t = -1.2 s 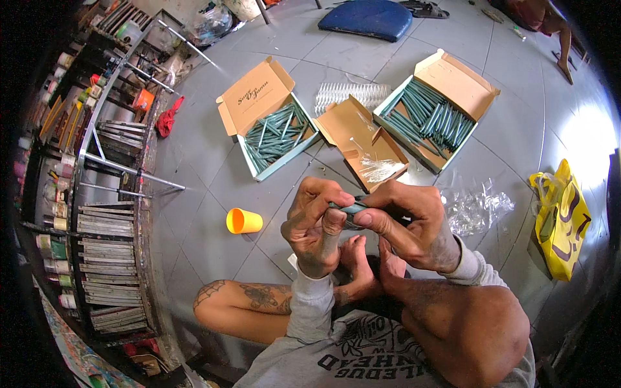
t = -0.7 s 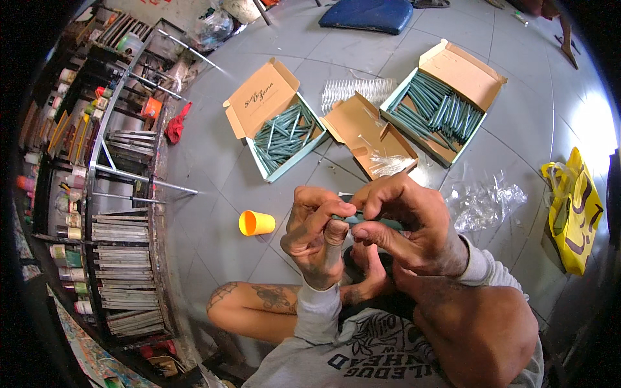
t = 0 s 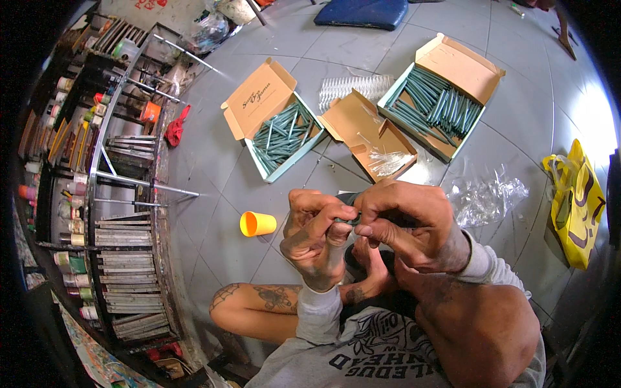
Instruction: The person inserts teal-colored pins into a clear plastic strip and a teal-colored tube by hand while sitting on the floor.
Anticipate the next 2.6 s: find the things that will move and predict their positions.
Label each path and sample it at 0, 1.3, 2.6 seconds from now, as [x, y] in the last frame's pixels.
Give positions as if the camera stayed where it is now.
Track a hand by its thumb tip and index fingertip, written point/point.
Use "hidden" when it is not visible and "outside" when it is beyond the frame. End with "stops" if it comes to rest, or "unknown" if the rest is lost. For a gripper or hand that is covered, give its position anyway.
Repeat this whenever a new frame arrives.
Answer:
teal pen in clear plastic sleeve: [353, 221] [371, 201] [365, 217]
left hand: [355, 225]/[351, 210] [367, 198]/[363, 186] [336, 176]/[352, 168]
right hand: [364, 232]/[368, 218] [384, 204]/[387, 193] [381, 230]/[382, 217]

